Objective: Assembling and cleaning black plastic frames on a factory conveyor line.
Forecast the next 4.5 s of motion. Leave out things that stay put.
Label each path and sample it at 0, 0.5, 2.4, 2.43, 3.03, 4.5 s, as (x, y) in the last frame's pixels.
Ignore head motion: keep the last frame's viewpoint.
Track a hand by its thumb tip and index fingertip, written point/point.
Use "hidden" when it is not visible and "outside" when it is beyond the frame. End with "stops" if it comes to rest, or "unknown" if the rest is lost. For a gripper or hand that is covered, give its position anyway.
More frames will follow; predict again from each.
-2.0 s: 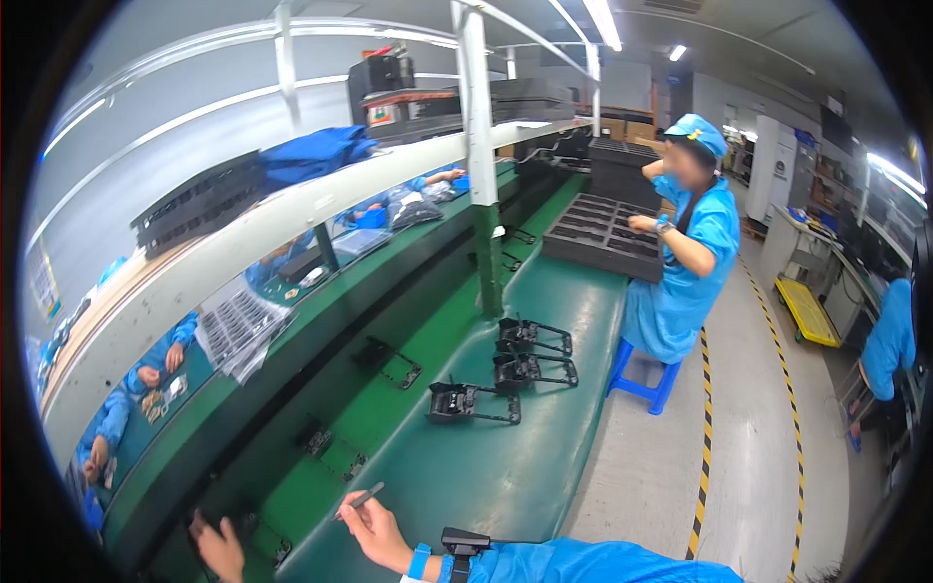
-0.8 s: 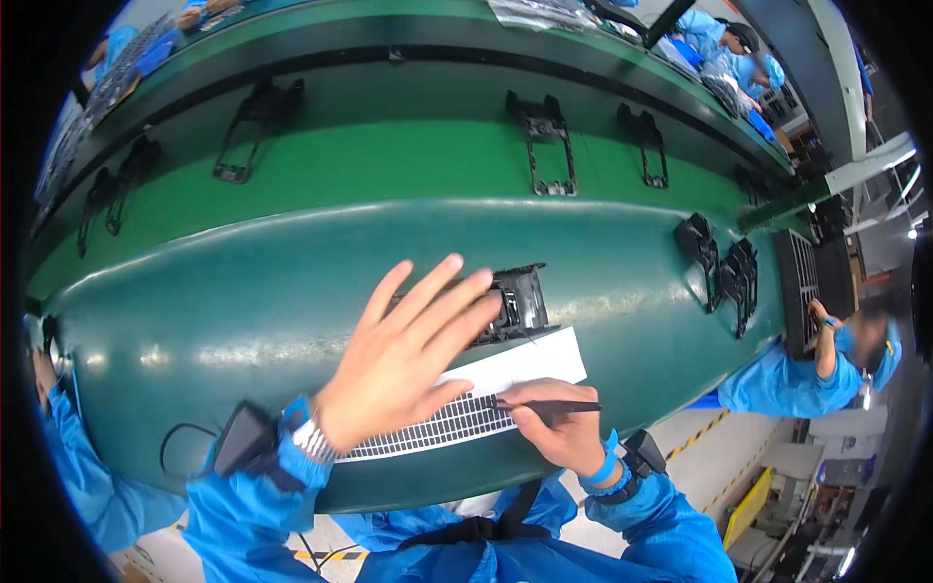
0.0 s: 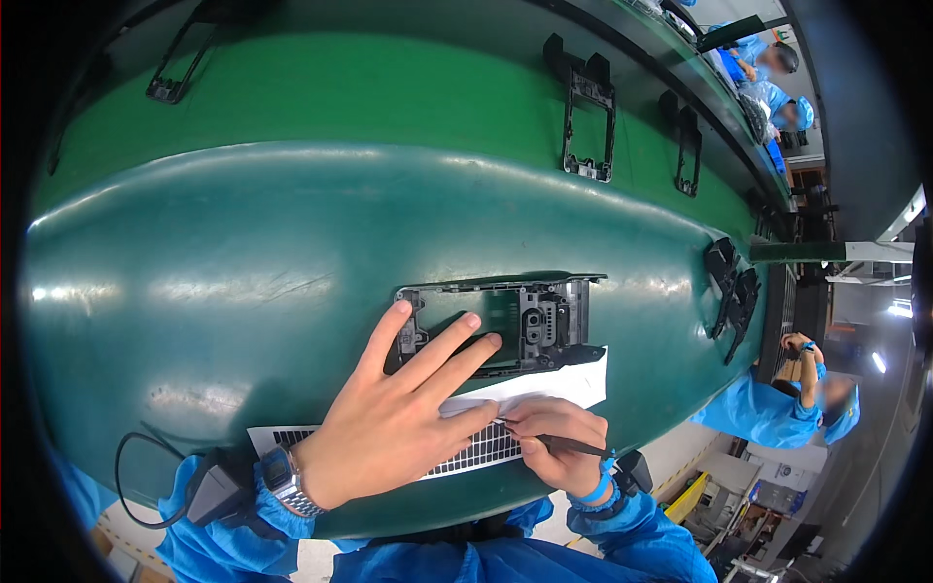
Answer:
black tweezers: (557, 440) (559, 442) (625, 271) (624, 271) (625, 281) (658, 269)
black plastic frame: (499, 326) (500, 326) (520, 325) (520, 325) (516, 329) (518, 314)
left hand: (462, 446)/(487, 414) (462, 444)/(486, 412) (519, 375)/(523, 276) (520, 375)/(523, 276) (527, 378)/(528, 279) (492, 373)/(517, 286)
right hand: (515, 438)/(517, 426) (516, 439)/(517, 426) (581, 278)/(592, 261) (579, 279)/(590, 262) (571, 286)/(579, 272) (641, 261)/(638, 253)

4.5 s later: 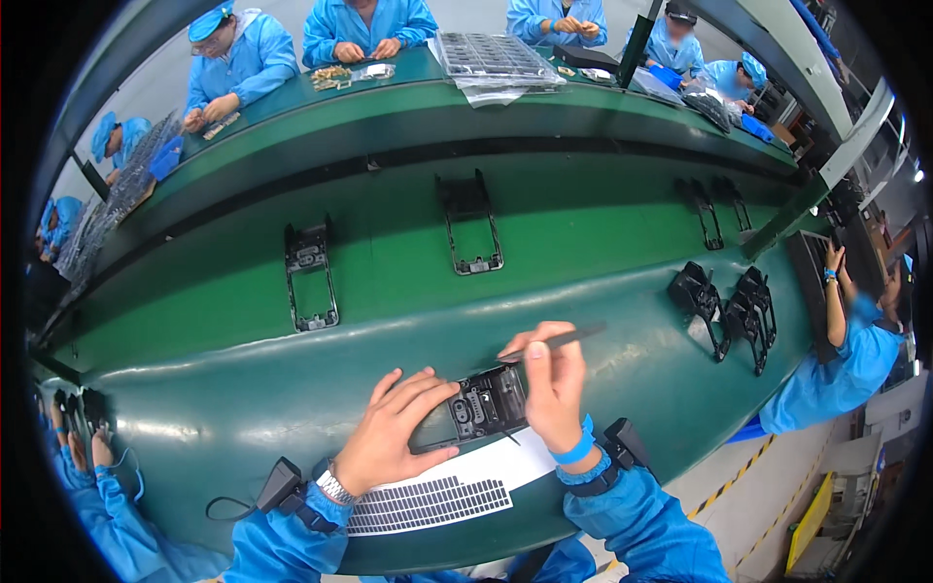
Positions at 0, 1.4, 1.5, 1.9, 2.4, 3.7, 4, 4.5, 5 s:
black tweezers: (554, 341) (521, 496) (521, 495) (529, 496) (528, 500) (531, 376) (531, 377) (569, 352) (612, 342)
black plastic frame: (466, 408) (218, 295) stops
black plastic frame: (311, 274) (449, 402) (457, 408) (470, 411) (473, 414) hidden (466, 427) (464, 417) (396, 229)
left hand: (456, 453)/(451, 389) (458, 435)/(466, 358) (464, 445)/(471, 370) (451, 496)/(472, 428) (452, 498)/(475, 431) unknown
right hand: (530, 342)/(531, 335) (488, 503)/(484, 488) (486, 501)/(482, 486) (496, 502)/(492, 485) (496, 502)/(493, 490) (491, 390)/(494, 379) (491, 391)/(492, 380) (555, 354)/(553, 343) (602, 334)/(593, 323)

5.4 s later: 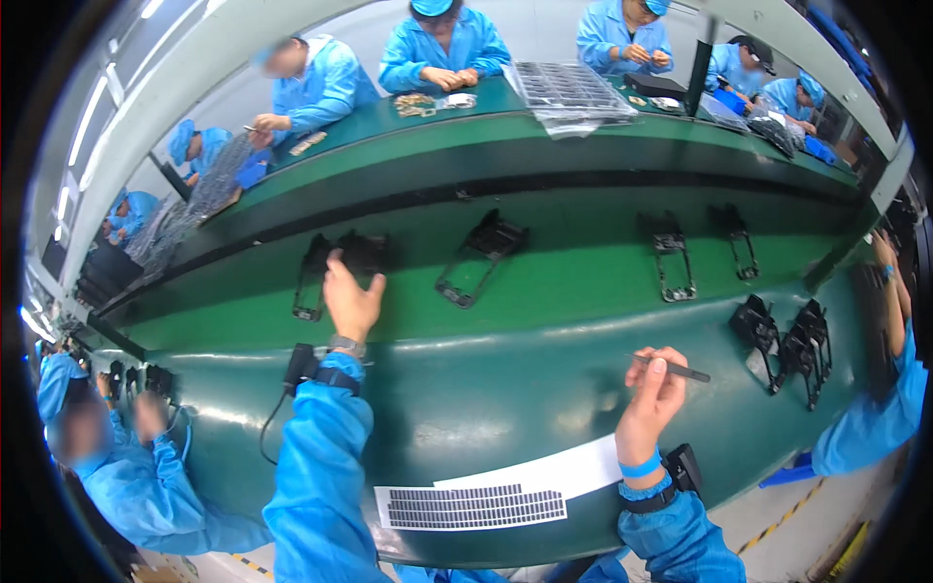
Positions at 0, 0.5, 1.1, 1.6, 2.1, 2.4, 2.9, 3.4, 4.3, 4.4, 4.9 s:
black tweezers: (672, 369) (598, 497) (609, 502) (610, 501) (608, 503) (607, 504) (628, 388) (613, 383) (611, 386) (612, 386) (640, 370)
black plastic frame: (360, 270) (547, 420) (556, 423) (555, 423) (554, 423) (554, 424) (554, 424) (548, 429) (548, 428) (549, 429) (554, 423)
left hand: (378, 276)/(338, 246) (536, 457)/(544, 386) (547, 484)/(559, 400) unknown
right hand: (655, 358)/(652, 352) (569, 500)/(568, 487) (578, 503)/(578, 489) (582, 500)/(585, 492) (577, 504)/(578, 493) (576, 506)/(576, 496) (596, 402)/(601, 385) (582, 394)/(585, 382) (580, 395)/(584, 385) (581, 395)/(584, 385) (632, 370)/(634, 363)

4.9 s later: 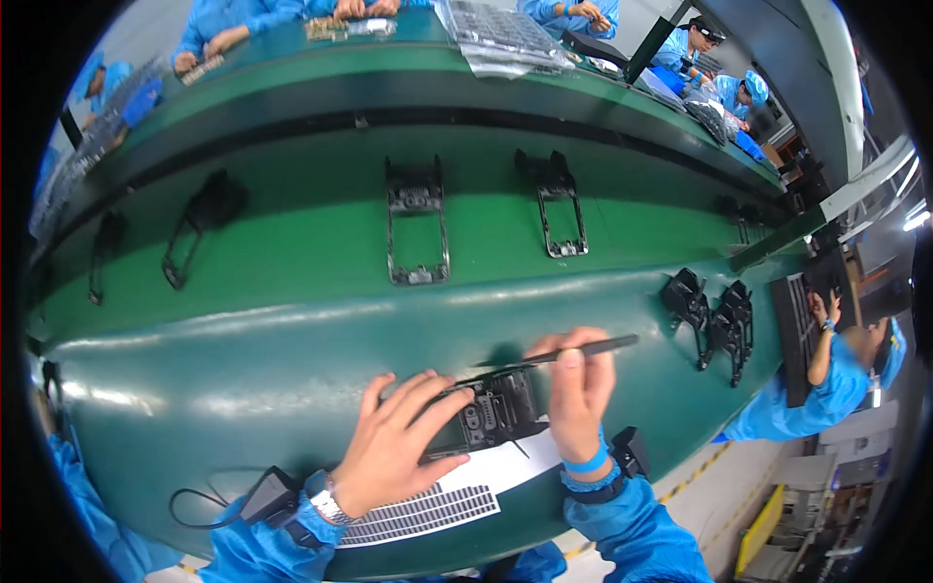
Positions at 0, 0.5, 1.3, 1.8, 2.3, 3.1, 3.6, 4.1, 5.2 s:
black tweezers: (576, 351) (619, 340) (560, 480) (532, 501) (538, 501) (548, 486) (537, 370) (526, 382) hidden
black plastic frame: (469, 414) (271, 194) (190, 235) stops
black plastic frame: (417, 220) (417, 220) (475, 399) (452, 399) (451, 401) (463, 395) (450, 421) (442, 429) (448, 433)
left hand: (462, 459)/(461, 393) (288, 203)/(251, 161) (466, 424)/(471, 345) (443, 495)/(451, 423) (445, 501)/(460, 435) (446, 500)/(457, 432) (445, 463)/(436, 386) (445, 472)/(434, 394) (446, 472)/(441, 402)
right hand: (566, 352)/(567, 342) (610, 332)/(605, 324) (537, 490)/(547, 472) (498, 504)/(496, 490) (500, 501)/(503, 490) (516, 498)/(517, 487) (499, 380)/(506, 363) (483, 393)/(490, 378) unknown

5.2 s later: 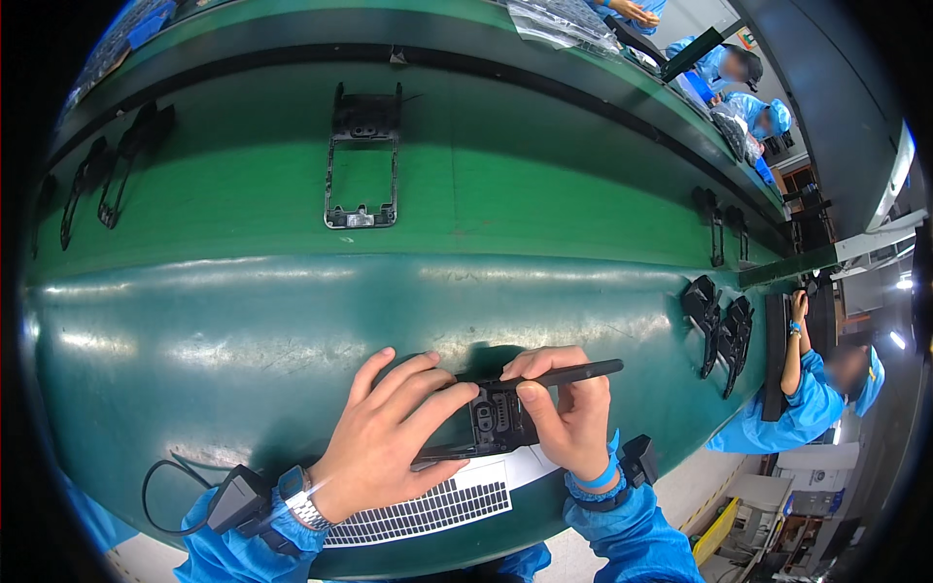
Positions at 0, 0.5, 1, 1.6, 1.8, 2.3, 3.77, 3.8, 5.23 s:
black tweezers: hidden (587, 362) (653, 335) (603, 318) (609, 322) (580, 484) (559, 494) (559, 492) (565, 350)
black plastic frame: (466, 421) (481, 417) (637, 245) (214, 136) stops
black plastic frame: (363, 157) (363, 157) (363, 157) (276, 136) (247, 121) (479, 371) (463, 377) (464, 377) hidden
left hand: (462, 465)/(469, 388) (456, 461)/(469, 396) (475, 290)/(485, 188) (278, 155)/(252, 88) (267, 153)/(235, 86) (463, 427)/(492, 335) (469, 501)/(515, 440) (470, 501)/(515, 440) unknown

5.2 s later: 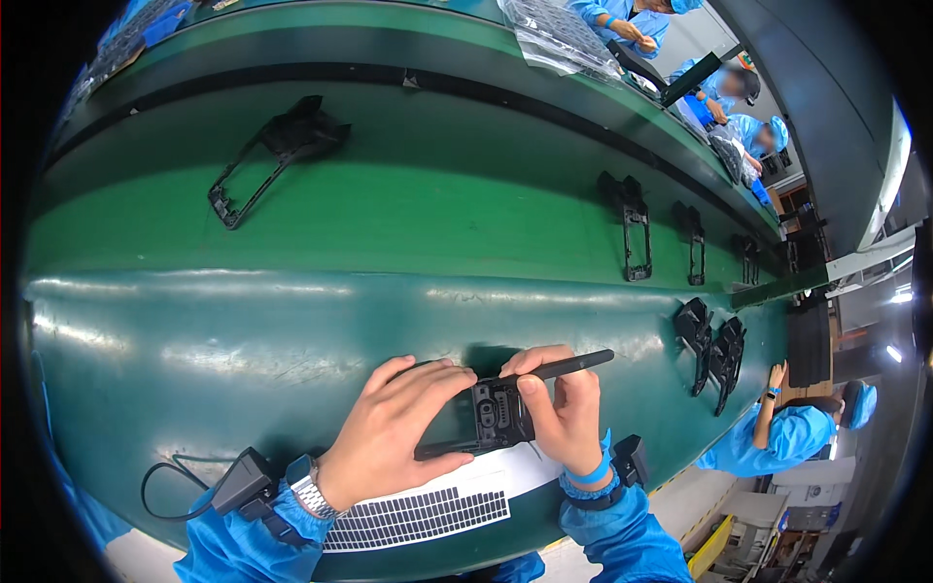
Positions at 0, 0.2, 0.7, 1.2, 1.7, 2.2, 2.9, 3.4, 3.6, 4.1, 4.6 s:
black tweezers: (560, 367) (557, 370) (558, 373) (632, 346) (643, 336) (637, 333) (527, 506) (512, 493) (512, 499) (514, 505) (600, 427)
black plastic frame: hidden (464, 415) (465, 417) (454, 397) (354, 138) (307, 135) stops
black plastic frame: (631, 226) (631, 226) (631, 226) (631, 226) (631, 226) (503, 163) (442, 383) (478, 401) (485, 408) (487, 413) (462, 403)
right hand: (516, 375)/(517, 362) (514, 377)/(516, 365) (513, 379)/(514, 368) (619, 338)/(612, 328) (642, 321)/(629, 314) (641, 322)/(630, 316) (490, 513)/(486, 498) (477, 499)/(474, 481) (476, 499)/(473, 484) (477, 506)/(473, 492) (559, 431)/(570, 412)

